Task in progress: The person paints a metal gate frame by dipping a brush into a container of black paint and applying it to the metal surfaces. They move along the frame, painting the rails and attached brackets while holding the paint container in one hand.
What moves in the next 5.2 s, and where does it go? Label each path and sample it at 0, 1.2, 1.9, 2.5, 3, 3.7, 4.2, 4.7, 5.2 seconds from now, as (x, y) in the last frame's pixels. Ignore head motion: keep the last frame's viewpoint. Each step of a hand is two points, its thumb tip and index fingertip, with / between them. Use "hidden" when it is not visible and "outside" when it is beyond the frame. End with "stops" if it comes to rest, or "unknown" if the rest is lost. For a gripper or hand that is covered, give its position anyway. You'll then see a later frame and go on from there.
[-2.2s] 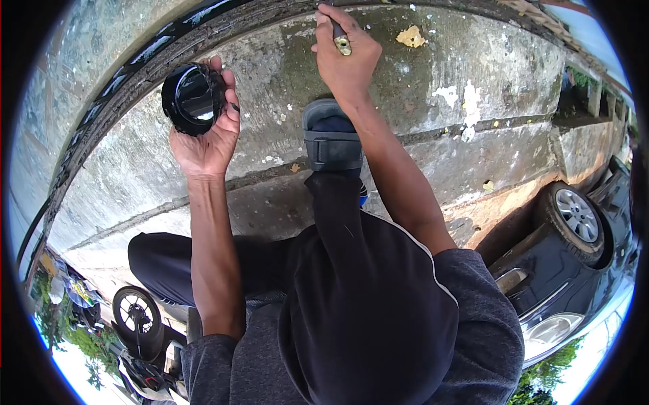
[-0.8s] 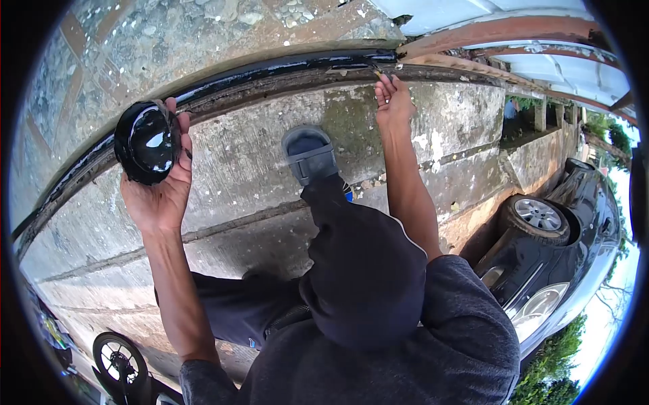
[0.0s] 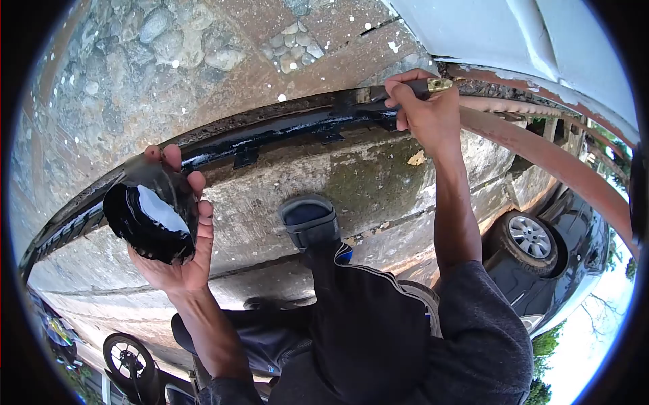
small black paint container: (152, 210) (151, 266) (161, 313) (150, 323) (127, 332) (121, 326) (119, 322) (118, 306) (120, 312)
paintbrush with dark handle: (385, 93) (316, 108) (231, 150) (146, 235) hidden (97, 389) (101, 391) outside outside
left hand: (121, 208)/(149, 146) (119, 247)/(137, 221) (135, 301)/(151, 282) (125, 314)/(133, 301) (112, 323)/(113, 323) (108, 321)/(106, 314) (107, 319)/(104, 311) (110, 309)/(106, 293) (110, 314)/(106, 298)
right hand: (393, 84)/(390, 91) (323, 114)/(310, 106) (236, 152)/(228, 142) (145, 241)/(144, 227) unknown

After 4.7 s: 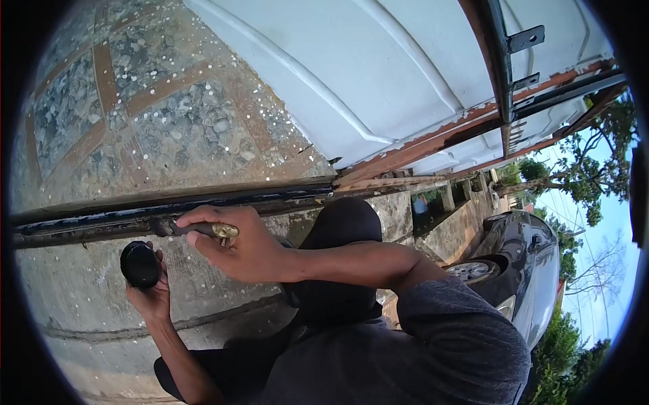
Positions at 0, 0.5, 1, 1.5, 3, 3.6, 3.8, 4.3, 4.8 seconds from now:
small black paint container: (141, 264) (146, 263) (154, 317) outside hidden hidden hidden hidden hidden
paintbrush with dark handle: (191, 229) (186, 263) (162, 184) (142, 298) hidden hidden hidden hidden hidden
left hand: (129, 264)/(137, 247) (134, 262)/(142, 243) (126, 324)/(140, 291) outside unknown
right hand: (193, 242)/(182, 223) (209, 277)/(186, 262) (173, 185)/(166, 175) (160, 307)/(144, 289) unknown

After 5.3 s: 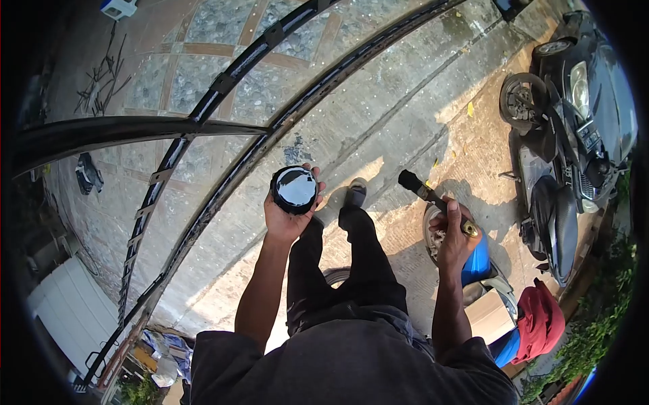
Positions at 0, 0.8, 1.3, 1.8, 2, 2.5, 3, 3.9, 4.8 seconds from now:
small black paint container: (294, 189) (305, 147) (297, 137) (304, 140) (305, 141) (298, 141) (290, 140) (254, 184) (256, 189)
paintbrush with dark handle: (436, 200) (320, 143) (312, 135) (322, 138) (322, 139) (315, 140) (307, 138) (293, 130) (295, 123)
left hand: (276, 177)/(304, 166) (289, 143)/(305, 137) (282, 135)/(294, 129) (289, 139)/(299, 134) (291, 140)/(301, 135) (292, 141)/(299, 133) (285, 141)/(290, 132) (251, 183)/(250, 172) (252, 187)/(252, 176)
right hand: (452, 202)/(444, 200) (319, 143)/(319, 141) (316, 134)/(314, 133) (325, 140)/(323, 137) (331, 141)/(328, 137) (322, 144)/(317, 138) (314, 142)/(312, 135) (295, 137)/(295, 136) (298, 131)/(297, 130)

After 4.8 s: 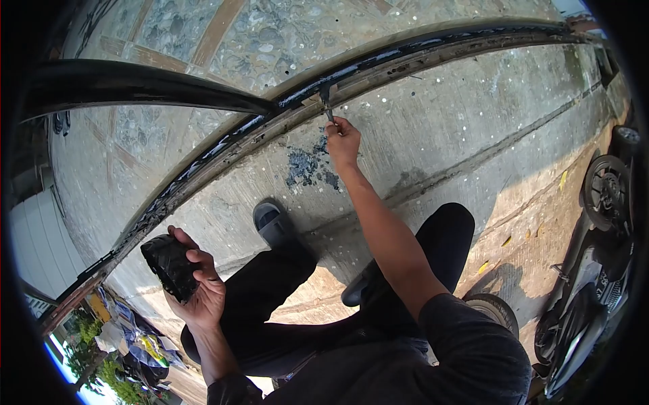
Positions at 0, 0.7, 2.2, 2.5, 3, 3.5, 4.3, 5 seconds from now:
small black paint container: (170, 267) (168, 256) stops
paintbrush with dark handle: (329, 108) (347, 105) (356, 96) (331, 117) (310, 126) (321, 110) (326, 105) (323, 110)
left hand: (162, 262)/(170, 228) (163, 251)/(170, 215) (166, 243)/(174, 212) (166, 245)/(174, 211) (161, 248)/(170, 212) stops
right hand: (329, 125)/(328, 123) (346, 118)/(346, 116) (355, 111)/(358, 105) (337, 130)/(340, 123) (312, 136)/(316, 133) (333, 129)/(334, 116) (335, 121)/(337, 113) (334, 123)/(335, 115)

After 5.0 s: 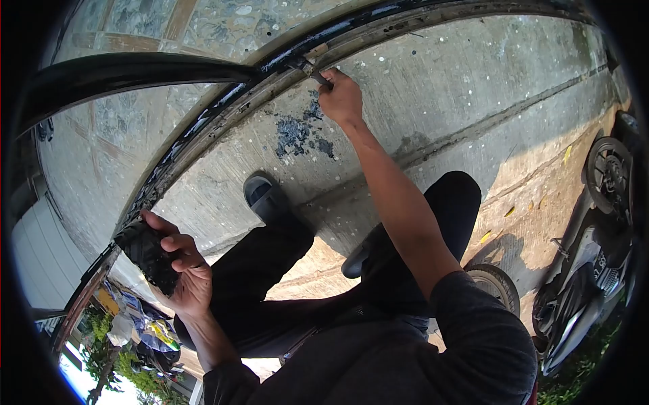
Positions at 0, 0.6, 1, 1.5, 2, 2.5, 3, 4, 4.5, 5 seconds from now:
small black paint container: (148, 256) (152, 257) (153, 257) (155, 253) (210, 216) (328, 149) (349, 150) (330, 170) (306, 121) (335, 83)
paintbrush with dark handle: (312, 72) (346, 60) (344, 67) (326, 70) (371, 61) (460, 203) (445, 239) (421, 225) (382, 162) (390, 103)
left hand: (138, 250)/(142, 210) (141, 249)/(145, 210) (142, 249)/(146, 207) (146, 246)/(150, 205) (191, 202)/(217, 163) (287, 134)/(330, 118) (299, 128)/(337, 126) (281, 153)/(335, 137) (269, 108)/(310, 89) (315, 68)/(346, 60)
right hand: (325, 86)/(326, 77) (343, 75)/(347, 68) (342, 86)/(346, 79) (327, 82)/(325, 83) (376, 82)/(373, 76) (494, 251)/(489, 231) (460, 273)/(456, 236) (432, 244)/(424, 221) (414, 175)/(409, 151) (411, 112)/(407, 101)

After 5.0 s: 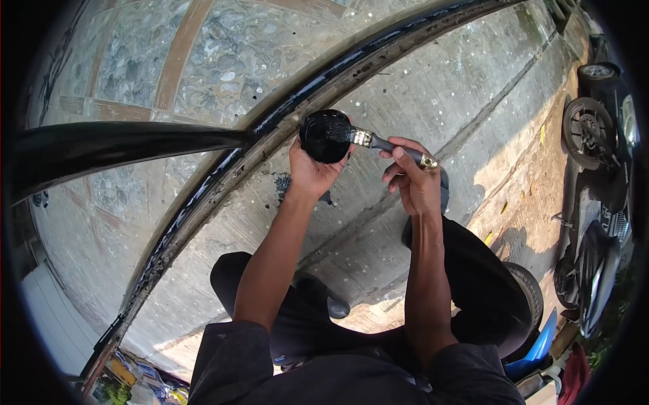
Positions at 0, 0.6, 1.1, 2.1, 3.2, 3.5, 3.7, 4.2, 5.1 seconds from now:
small black paint container: (326, 136) (312, 159) (316, 196) (314, 202) (319, 196) (320, 195) (318, 196) (315, 198) (306, 200)
paintbrush with dark handle: (377, 144) (355, 77) (304, 74) (329, 40) (356, 95) (361, 95) (357, 97) (340, 106) (327, 128)
left hand: (306, 125)/(331, 114) (295, 148)/(323, 136) (290, 178)/(326, 168) (288, 182)/(325, 174) (304, 178)/(335, 174) (307, 178)/(336, 173) (304, 178)/(333, 173) (300, 180)/(330, 175) (289, 185)/(320, 177)
right hand: (397, 148)/(391, 139) (366, 76)/(361, 72) (302, 76)/(301, 79) (329, 41)/(325, 41) (359, 99)/(357, 91) (367, 98)/(365, 90) (361, 101)/(359, 93) (339, 120)/(340, 103) (327, 137)/(325, 123)

